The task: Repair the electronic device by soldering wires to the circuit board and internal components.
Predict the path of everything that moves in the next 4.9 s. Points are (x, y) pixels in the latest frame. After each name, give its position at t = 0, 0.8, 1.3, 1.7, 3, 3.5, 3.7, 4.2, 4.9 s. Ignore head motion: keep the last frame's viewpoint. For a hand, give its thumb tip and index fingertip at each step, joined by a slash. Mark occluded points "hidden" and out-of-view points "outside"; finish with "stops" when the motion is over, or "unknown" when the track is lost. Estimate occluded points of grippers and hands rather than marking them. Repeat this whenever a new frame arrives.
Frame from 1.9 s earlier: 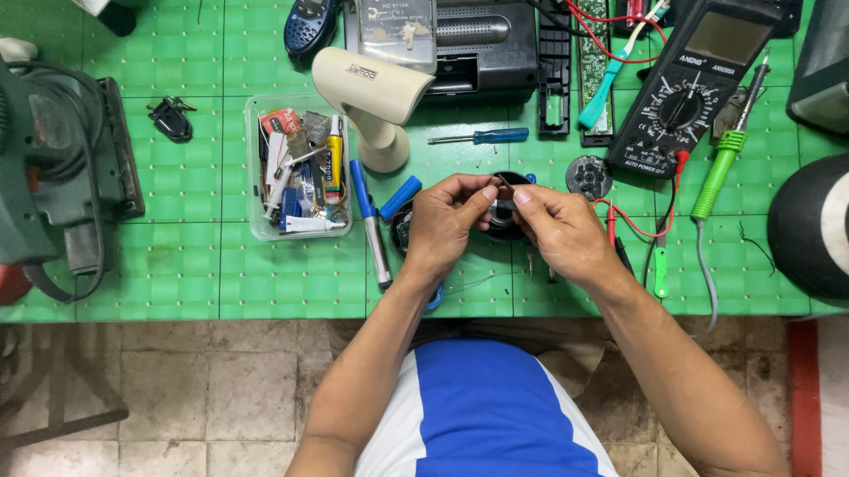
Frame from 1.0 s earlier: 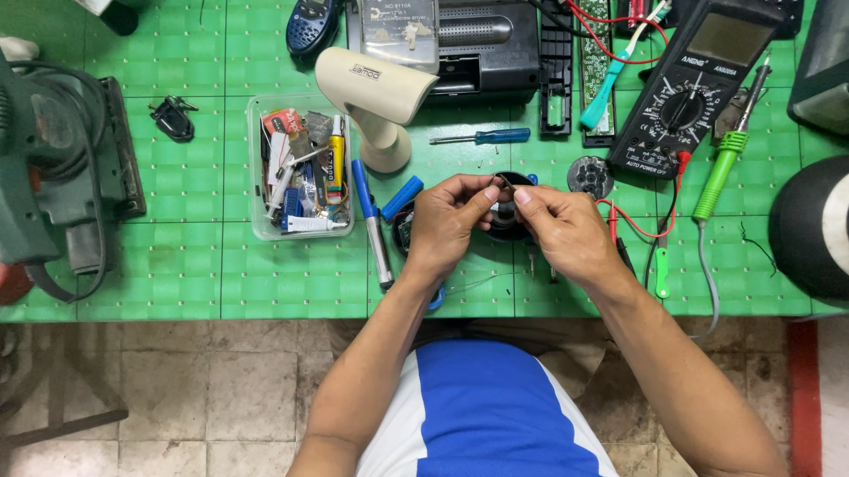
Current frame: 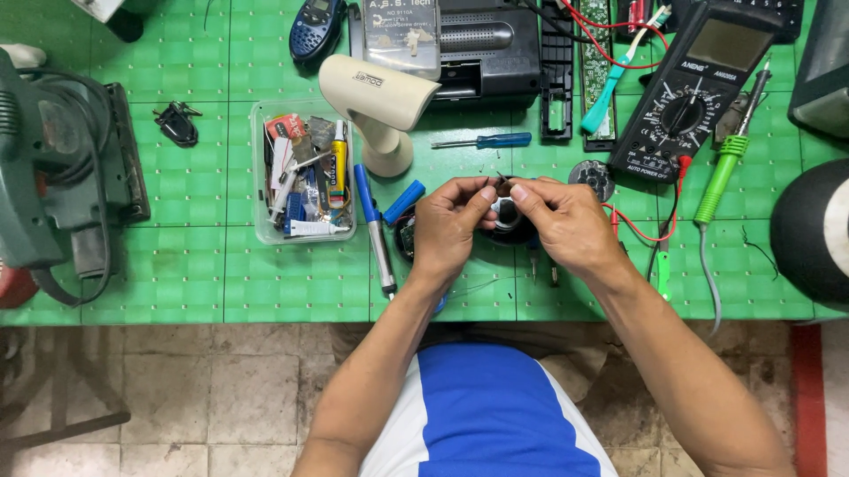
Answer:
blue-handled wire cutters: hidden (554, 196) (538, 191) (544, 198) (678, 293) (671, 300) (641, 266) (613, 246) (613, 246)
left hand: (492, 188)/(492, 180) (489, 189)/(489, 178) (497, 198)/(496, 189) (492, 193)/(491, 185) (468, 193)/(482, 159) (367, 300)/(356, 295) (327, 288)/(326, 299) (328, 282)/(326, 294) (328, 281)/(326, 292)
right hand: (514, 188)/(498, 181) (526, 186)/(520, 173) (516, 186)/(512, 190) (526, 193)/(523, 203) (667, 282)/(677, 267) (663, 285)/(678, 282) (634, 256)/(649, 257) (643, 285)/(641, 281) (636, 291)/(633, 285)

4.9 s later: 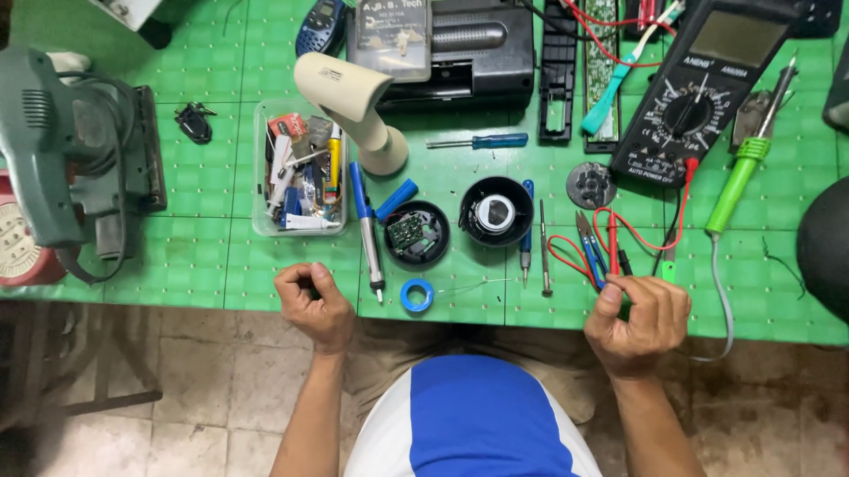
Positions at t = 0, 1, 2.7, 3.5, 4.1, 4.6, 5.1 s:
green soldering iron: (752, 154) (752, 154) (752, 154) (775, 133) (815, 178) outside (685, 251)
blue spool of solder wire: (417, 295) (417, 295) (417, 295) (417, 295) (484, 283) (490, 272) (450, 213)
left hand: (314, 265)/(312, 276) (326, 303)/(336, 328) unknown
right hand: (612, 287)/(613, 281) (642, 285)/(630, 273) (702, 220)/(710, 219) (752, 147)/(769, 162) outside outside/(825, 281) (687, 255)/(694, 242)

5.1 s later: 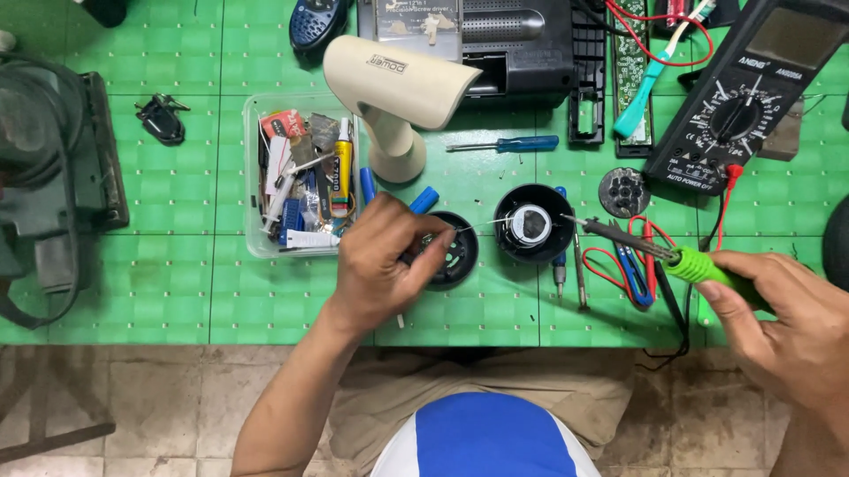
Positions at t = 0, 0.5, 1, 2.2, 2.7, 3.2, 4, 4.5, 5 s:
green soldering iron: (692, 265) (673, 257) (659, 251) (655, 249) (655, 249) (653, 249) (654, 248) (667, 250) (658, 255)
blue spool of solder wire: (459, 231) (459, 209) (456, 220) (463, 217) stops
left hand: (451, 234)/(443, 234) (448, 203)/(439, 208) (442, 214)/(433, 220) (448, 211)/(437, 216) stops
right hand: (709, 274)/(714, 261) (685, 273)/(698, 252) (672, 267)/(688, 247) (667, 264)/(687, 240) (667, 262)/(686, 240) (664, 258)/(685, 242) (667, 263)/(687, 241) (679, 260)/(708, 238) (689, 269)/(694, 245)

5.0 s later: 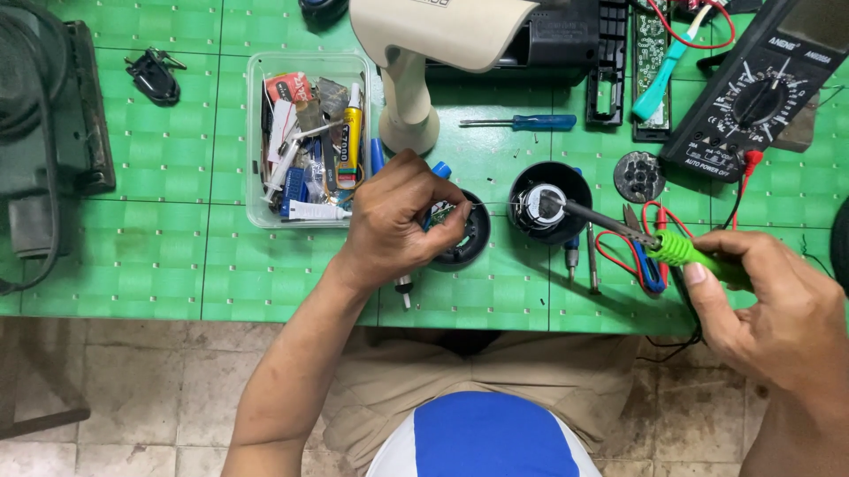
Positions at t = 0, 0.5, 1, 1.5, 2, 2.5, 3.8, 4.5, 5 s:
right hand: (700, 265)/(706, 242) (690, 264)/(697, 246) (684, 265)/(691, 251) (685, 264)/(691, 252) (685, 264)/(693, 252) (685, 264)/(690, 250) (687, 262)/(688, 251) (690, 261)/(690, 246) (694, 258)/(693, 245)

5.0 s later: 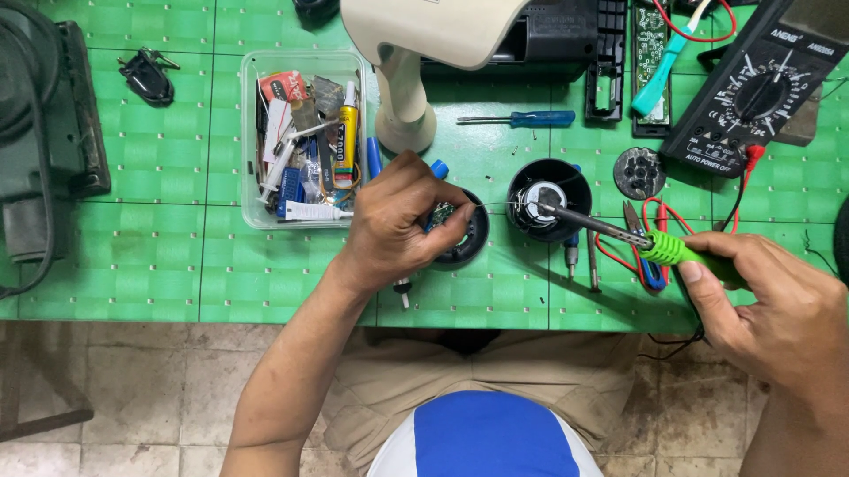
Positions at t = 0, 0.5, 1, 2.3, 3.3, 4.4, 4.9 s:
green soldering iron: (669, 249) (667, 248) (667, 248) (669, 248) (667, 287) (652, 279) (653, 279)
blue spool of solder wire: (478, 204) (479, 203) (479, 204) (478, 202) (487, 246) (509, 240) (511, 239)
left hand: (471, 199)/(459, 203) (474, 200)/(463, 201) (473, 200)/(463, 203) (472, 200)/(461, 201) (478, 246)/(471, 255) (500, 239)/(490, 247) (502, 237)/(491, 245)
right hand: (693, 256)/(691, 243) (691, 256)/(688, 243) (693, 254)/(691, 241) (692, 259)/(692, 243) (692, 302)/(690, 280) (675, 295)/(672, 276) (676, 294)/(673, 275)

